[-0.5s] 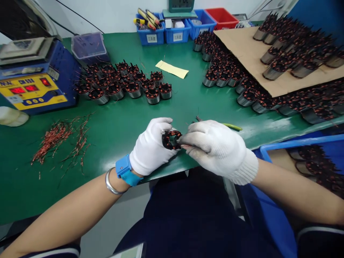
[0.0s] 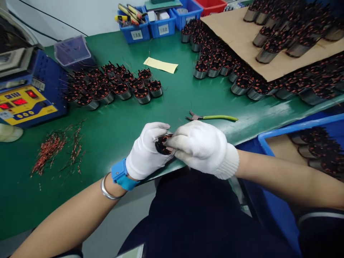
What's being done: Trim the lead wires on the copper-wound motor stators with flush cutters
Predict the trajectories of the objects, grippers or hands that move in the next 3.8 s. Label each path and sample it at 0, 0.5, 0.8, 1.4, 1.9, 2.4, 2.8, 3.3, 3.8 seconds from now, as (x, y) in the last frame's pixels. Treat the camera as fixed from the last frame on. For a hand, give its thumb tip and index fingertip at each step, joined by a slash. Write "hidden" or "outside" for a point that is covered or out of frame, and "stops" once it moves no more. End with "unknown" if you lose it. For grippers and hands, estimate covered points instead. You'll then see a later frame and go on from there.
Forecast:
copper-wound motor stator: (165, 144) (158, 142) (158, 130) (156, 134) (158, 136) (158, 140) (160, 140) (162, 141) (163, 142)
left hand: (175, 148)/(169, 136) (170, 146)/(151, 130) (173, 136)/(155, 122) (171, 140)/(159, 126) (172, 141)/(163, 131) (169, 142)/(165, 134) (171, 142)/(165, 133) (172, 144)/(168, 137) (170, 145)/(168, 137)
right hand: (173, 148)/(168, 145) (172, 176)/(172, 178) (185, 132)/(183, 131) (184, 131)/(181, 122) (175, 126)/(177, 128) (181, 124)/(183, 128) (176, 136)/(181, 142) (174, 136)/(174, 132) (176, 140)/(173, 143)

